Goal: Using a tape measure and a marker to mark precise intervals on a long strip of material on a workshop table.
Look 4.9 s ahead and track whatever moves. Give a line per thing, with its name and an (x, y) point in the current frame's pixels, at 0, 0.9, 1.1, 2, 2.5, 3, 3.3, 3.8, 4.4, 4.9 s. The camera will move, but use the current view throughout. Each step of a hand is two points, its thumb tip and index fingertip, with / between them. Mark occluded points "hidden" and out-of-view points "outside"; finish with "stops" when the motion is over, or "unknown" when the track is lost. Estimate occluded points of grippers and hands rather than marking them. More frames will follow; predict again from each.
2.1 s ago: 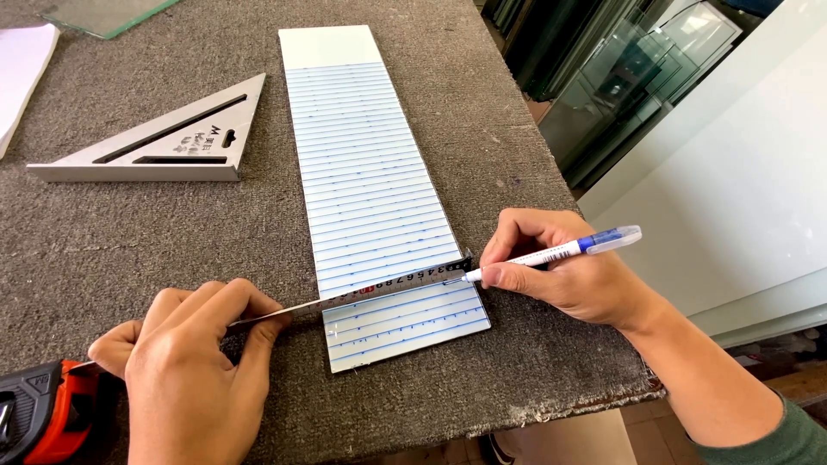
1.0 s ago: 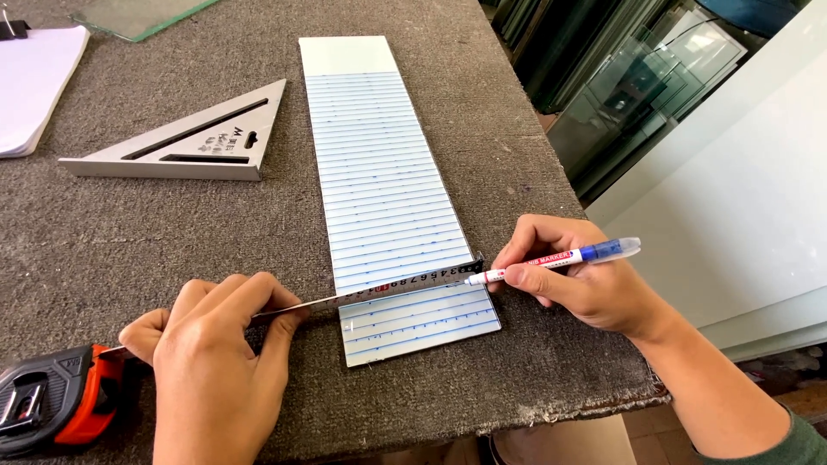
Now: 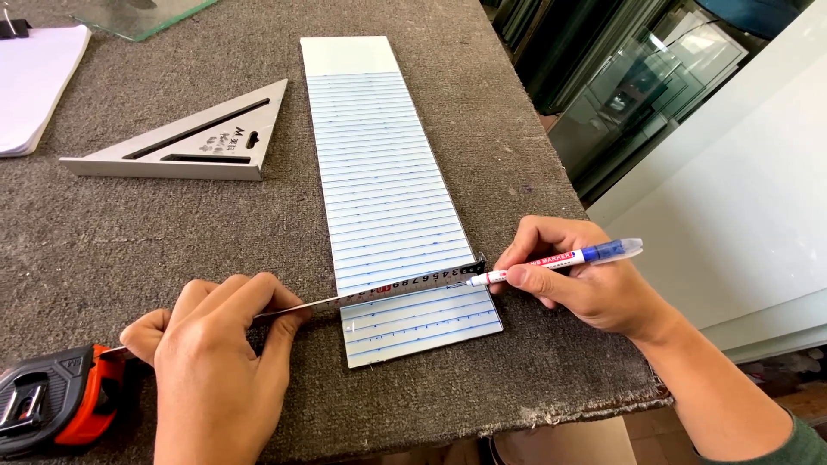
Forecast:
white marker with blue cap: (554, 262) (543, 264) (543, 264) (540, 257) (533, 259) (532, 260) (533, 260) (534, 258) (524, 270) (523, 269)
right hand: (507, 274)/(513, 279) (496, 274)/(499, 280) (495, 275)/(499, 281) (495, 268)/(505, 276) (487, 270)/(495, 276) (485, 271)/(492, 277) (486, 271)/(493, 277) (500, 273)/(499, 267) (489, 277)/(510, 276) (487, 279)/(507, 276)

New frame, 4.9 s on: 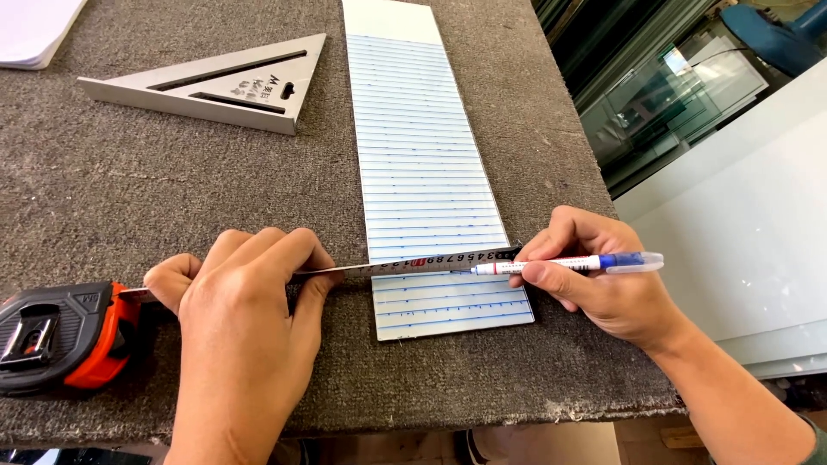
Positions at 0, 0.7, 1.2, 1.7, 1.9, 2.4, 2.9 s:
white marker with blue cap: (567, 265) (567, 265) (562, 261) (557, 264) (557, 265) (566, 257) (649, 233)
left hand: (321, 277)/(325, 290) (319, 278)/(325, 290) (319, 278)/(323, 290) (320, 276)/(323, 288) (321, 276)/(325, 289) (322, 278)/(326, 289) (344, 285)/(335, 270)
right hand: (528, 270)/(548, 270) (527, 267)/(546, 272) (523, 266)/(541, 266) (517, 270)/(531, 268) (517, 271)/(531, 269) (532, 263)/(545, 262) (616, 207)/(618, 221)

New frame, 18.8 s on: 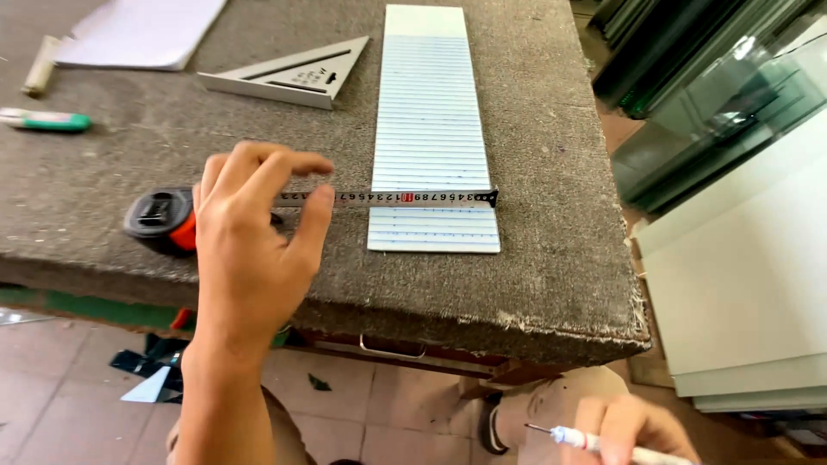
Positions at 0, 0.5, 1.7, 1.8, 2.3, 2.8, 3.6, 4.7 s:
white marker with blue cap: (620, 451) (553, 177) (510, 175) (508, 180) (501, 186) (496, 188) (499, 186) (486, 191)
black and orange tape measure: (165, 218) (166, 199) stops
left hand: (324, 191)/(333, 183) (354, 191)/(349, 178) (342, 183)/(348, 198) (346, 184)/(349, 198) (341, 186)/(348, 194) (341, 186)/(348, 193) (343, 187)/(346, 197) (344, 188)/(346, 201)
right hand: (652, 456)/(622, 462) (508, 183)/(509, 187) (446, 183)/(472, 182) (447, 186)/(471, 187) (440, 193)/(461, 195) (437, 195)/(457, 197) (438, 195)/(459, 195) (428, 197)/(448, 200)

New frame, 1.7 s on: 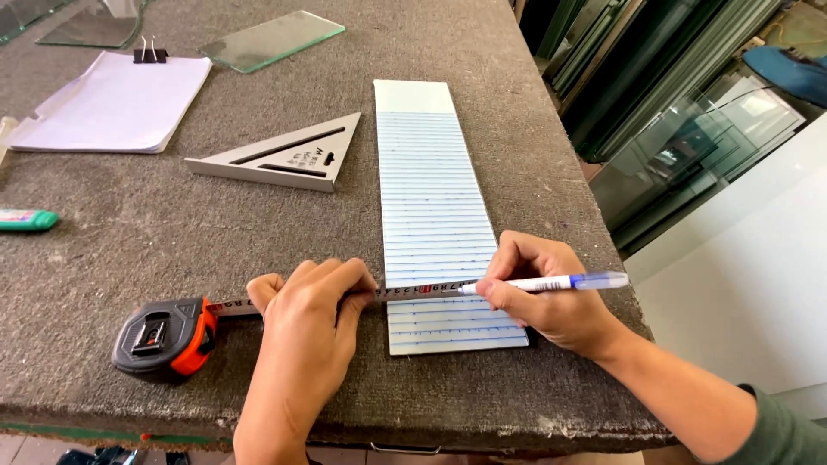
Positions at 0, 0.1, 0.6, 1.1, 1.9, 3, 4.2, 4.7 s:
white marker with blue cap: (544, 284) (542, 289) (532, 292) (528, 295) (532, 294) (519, 300) (511, 303) (511, 303)
right hand: (476, 292)/(504, 290) (476, 294)/(502, 294) (467, 300)/(490, 300) (464, 300)/(486, 303) (466, 302)/(488, 302) (456, 305)/(478, 308) (463, 307)/(472, 309) (463, 306)/(472, 310)

